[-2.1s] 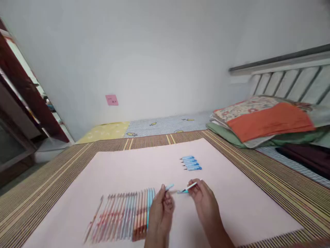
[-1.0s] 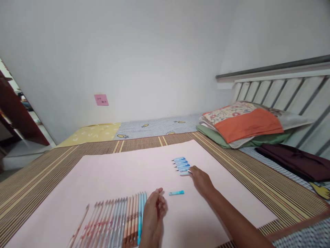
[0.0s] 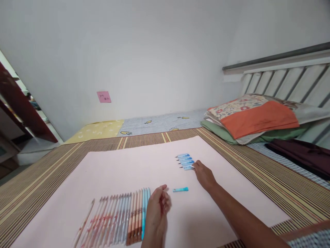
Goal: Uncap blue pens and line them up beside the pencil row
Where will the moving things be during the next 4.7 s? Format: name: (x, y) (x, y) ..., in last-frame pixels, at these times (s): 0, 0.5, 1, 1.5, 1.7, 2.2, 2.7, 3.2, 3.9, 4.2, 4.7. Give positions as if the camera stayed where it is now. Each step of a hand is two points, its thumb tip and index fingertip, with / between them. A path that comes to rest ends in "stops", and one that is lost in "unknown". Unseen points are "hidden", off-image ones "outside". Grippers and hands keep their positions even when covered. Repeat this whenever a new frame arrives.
turquoise pen barrel: (181, 189) (181, 189) (181, 189) (181, 189) (181, 189) (181, 189) (181, 189) (189, 182) (190, 171) stops
right hand: (195, 167)/(192, 169) (197, 160)/(196, 168) (193, 171)/(195, 171) (196, 170)/(194, 173) (196, 169)/(194, 173) (195, 168)/(194, 173) (188, 177)/(185, 178) (192, 181)/(189, 184) (197, 170)/(193, 172) stops

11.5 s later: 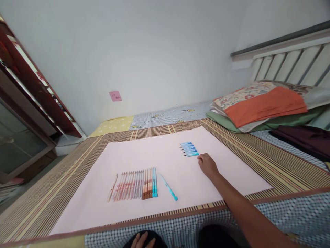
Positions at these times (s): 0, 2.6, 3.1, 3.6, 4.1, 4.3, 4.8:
turquoise pen barrel: (173, 195) (193, 178) (189, 158) (186, 161) (185, 163) stops
light blue pen grip section: (164, 180) (177, 165) (173, 162) (172, 166) stops
right hand: (201, 159)/(197, 159) (197, 178)/(196, 181) (185, 159)/(183, 158) (181, 161)/(181, 166) (178, 162)/(178, 167) (180, 162)/(181, 169) (181, 163)/(179, 165)

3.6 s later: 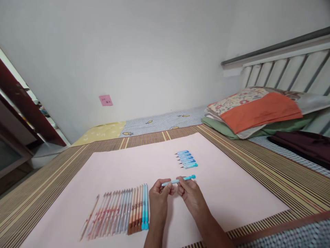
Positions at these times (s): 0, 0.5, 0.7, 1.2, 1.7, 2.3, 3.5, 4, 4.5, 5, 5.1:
turquoise pen barrel: (185, 179) (184, 181) (185, 181) (185, 182) (186, 183) (188, 183) (169, 194) (169, 201) (169, 201) (171, 203) (172, 203)
light blue pen grip section: (168, 183) (169, 184) (168, 182) (168, 181) (163, 181) (162, 181) (165, 180) (163, 180) (163, 179) (166, 180) (167, 179)
white pen refill: hidden hidden hidden hidden hidden (172, 179) (173, 180) (171, 181) (177, 178) (189, 168) (187, 178)
left hand: (171, 182)/(170, 181) (163, 177)/(168, 191) (172, 181)/(171, 177) (170, 181)/(170, 179) (167, 178)/(167, 180) (157, 176)/(158, 182) (159, 176)/(161, 182) (157, 176)/(159, 181) (157, 176)/(158, 181) (160, 178)/(163, 178) (162, 178)/(164, 177)
right hand: (178, 177)/(179, 183) (175, 179)/(175, 185) (177, 179)/(179, 187) (179, 180)/(176, 182) (179, 179)/(177, 180) (181, 179)/(181, 180) (162, 188)/(162, 203) (170, 184)/(173, 189) (186, 175)/(188, 178) (193, 169)/(192, 168) (179, 175)/(177, 174)

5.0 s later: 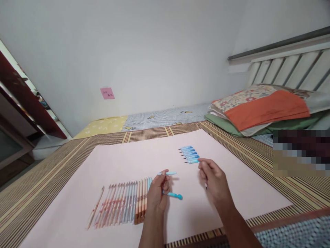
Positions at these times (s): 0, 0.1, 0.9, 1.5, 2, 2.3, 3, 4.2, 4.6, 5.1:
light blue pen grip section: (170, 174) (171, 173) (195, 168) (194, 163) stops
white pen refill: (194, 163) (192, 171) hidden hidden hidden (201, 159) (199, 165) (194, 166) stops
right hand: (199, 163)/(197, 162) (184, 169)/(182, 168) (202, 166)/(200, 167) (200, 163)/(198, 163) (200, 163)/(198, 163) (199, 158)/(199, 162) (203, 167)/(204, 167) (201, 164)/(200, 168) (200, 164)/(199, 168) (180, 186)/(180, 188)

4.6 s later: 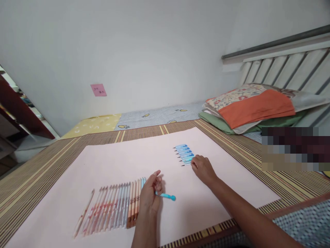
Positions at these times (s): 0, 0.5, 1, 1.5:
turquoise pen barrel: (168, 196) (168, 196) (186, 176) (190, 165)
left hand: (159, 171)/(159, 172) (157, 170)/(159, 171) (152, 170)/(156, 168) (153, 171)/(157, 169)
right hand: (194, 163)/(193, 166) (175, 186)/(174, 188) (189, 175)/(187, 179) (197, 164)/(194, 167)

